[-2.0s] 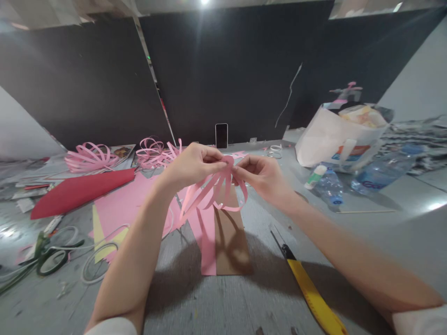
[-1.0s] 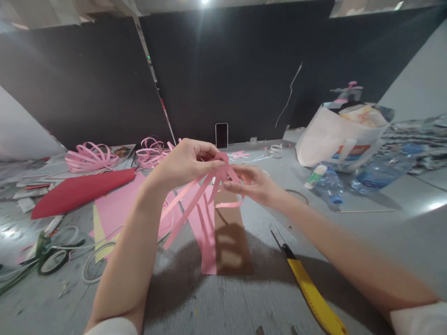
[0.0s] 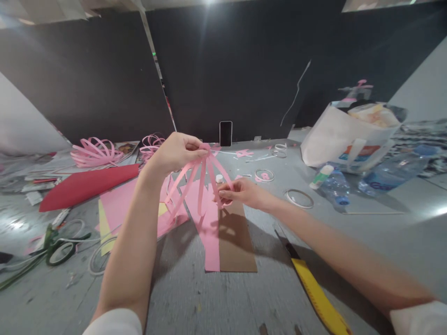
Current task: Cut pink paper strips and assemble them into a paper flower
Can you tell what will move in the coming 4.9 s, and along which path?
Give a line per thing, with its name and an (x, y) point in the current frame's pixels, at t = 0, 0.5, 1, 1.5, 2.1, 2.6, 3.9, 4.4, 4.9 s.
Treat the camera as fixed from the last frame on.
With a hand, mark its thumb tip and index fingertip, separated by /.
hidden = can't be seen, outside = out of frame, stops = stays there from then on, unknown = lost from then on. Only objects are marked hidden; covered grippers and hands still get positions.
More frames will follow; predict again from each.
pink paper strip flower: (198, 178) (194, 175) (212, 189) (214, 190) (210, 187) (209, 186) (184, 193) (175, 188) (175, 188)
yellow utility knife: (312, 285) (312, 285) (312, 285) (312, 285) (312, 285) (312, 285) (312, 285) (305, 275) (286, 240)
left hand: (213, 153)/(210, 154) (208, 147)/(202, 152) (226, 169)/(223, 172) (230, 173)/(226, 176) (231, 172)/(224, 179) (229, 175)/(217, 182) (198, 180)/(202, 180) (220, 193)/(225, 191) (247, 241)/(254, 240)
right hand: (217, 195)/(218, 203) (227, 186)/(225, 175) (230, 170)/(230, 172) (231, 169)/(234, 176) (230, 175)/(234, 180) (232, 179)/(230, 182) (287, 230)/(283, 238) (305, 291)/(304, 263) (284, 257)/(270, 237)

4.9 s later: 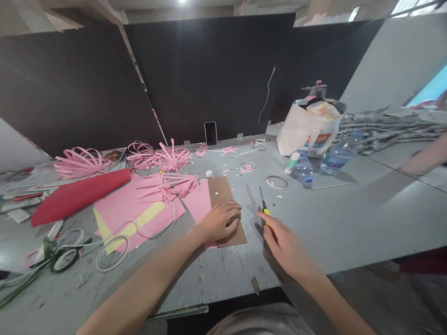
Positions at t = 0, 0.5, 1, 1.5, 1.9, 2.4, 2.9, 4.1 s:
yellow utility knife: (266, 213) (256, 212) (254, 212) (254, 216) stops
brown cardboard piece: (225, 210) (223, 209) (221, 209) (216, 207) (214, 206) stops
left hand: (238, 221)/(243, 220) (238, 223)/(241, 221) (238, 220)/(238, 221) (229, 211)/(227, 219) (220, 209)/(220, 217) (222, 209)/(222, 217) (225, 212)/(225, 219) (221, 212)/(220, 219)
right hand: (266, 227)/(255, 215) (256, 226)/(247, 215) (256, 226)/(247, 216) (254, 228)/(247, 217) (240, 197)/(239, 190) (221, 173)/(224, 178) (224, 173)/(225, 175) (227, 175)/(229, 180)

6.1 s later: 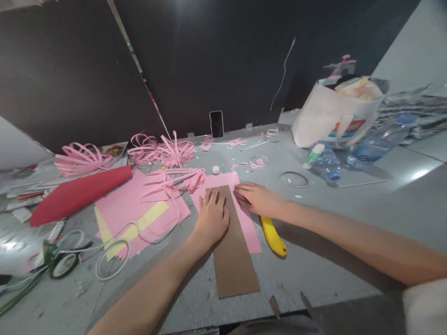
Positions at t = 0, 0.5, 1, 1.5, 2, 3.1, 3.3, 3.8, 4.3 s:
brown cardboard piece: (231, 244) (233, 247) (234, 249) (235, 230) stops
left hand: (223, 207)/(226, 199) (238, 214)/(239, 202) (236, 211)/(235, 197) (238, 199)/(235, 187) stops
right hand: (238, 201)/(232, 199) (245, 209)/(235, 197) (245, 215)/(235, 202) (246, 211)/(237, 196) stops

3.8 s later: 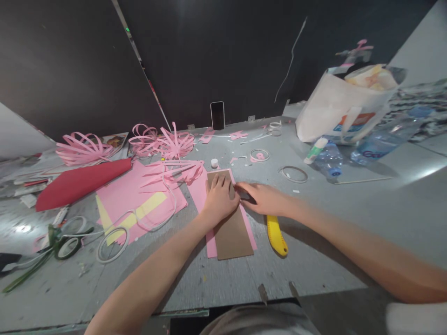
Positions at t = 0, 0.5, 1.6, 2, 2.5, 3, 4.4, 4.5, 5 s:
yellow utility knife: (275, 230) (275, 230) (275, 230) (275, 230) (261, 209) (236, 185) (235, 187) (235, 187) (238, 197)
left hand: (235, 192)/(232, 181) (235, 192)/(232, 182) (230, 190)/(231, 181) (229, 189)/(232, 181) (229, 188)/(231, 182) (225, 187)/(228, 182) stops
right hand: (243, 200)/(235, 189) (243, 200)/(234, 189) (244, 195)/(233, 187) (262, 217)/(266, 204) (274, 222)/(260, 202) (244, 191)/(236, 180) (240, 192)/(235, 185) (240, 193)/(235, 186) (245, 205)/(239, 197)

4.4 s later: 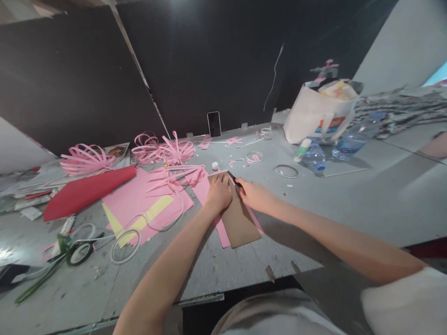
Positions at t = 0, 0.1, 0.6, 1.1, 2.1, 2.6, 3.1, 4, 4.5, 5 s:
yellow utility knife: (237, 183) (237, 183) (242, 192) (249, 206) (281, 263) (308, 267) hidden hidden hidden hidden
right hand: (241, 189)/(236, 184) (241, 190)/(236, 185) (247, 200)/(241, 194) (256, 218)/(247, 208) (308, 313)/(276, 265) (326, 281)/(302, 254) unknown

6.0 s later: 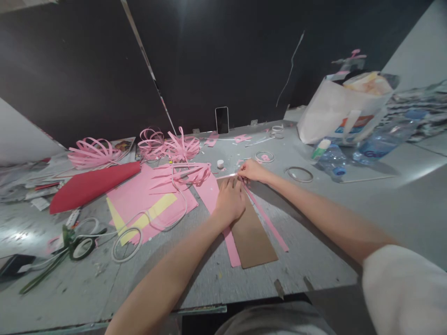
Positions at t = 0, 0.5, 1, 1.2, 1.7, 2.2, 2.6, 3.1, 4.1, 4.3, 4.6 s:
pink paper strip flower: (182, 176) (182, 176) (182, 176) (182, 176) (182, 176) (182, 176) (182, 176) (182, 175) (195, 156) (197, 154) (212, 160)
single pink paper strip: (265, 215) (263, 215) (268, 207) (269, 215) (265, 216) (264, 214) (263, 209) (261, 209) (264, 201) (271, 199) (275, 182)
left hand: (240, 192)/(241, 183) (241, 192)/(241, 183) (237, 189)/(242, 185) (232, 178)/(235, 177) (233, 175)/(233, 178) (231, 173)/(231, 175) (212, 167)/(217, 160) (212, 168)/(207, 162) (215, 138)/(210, 137) (219, 138)/(216, 139) (229, 142)/(227, 146)
right hand: (241, 177)/(241, 181) (240, 176)/(242, 180) (239, 170)/(248, 174) (235, 171)/(242, 174) (231, 169)/(232, 171) (230, 172)/(232, 181) (231, 170)/(237, 175) (231, 168)/(233, 175) (230, 158)/(226, 162) (232, 152)/(231, 157) (241, 145)/(239, 153)

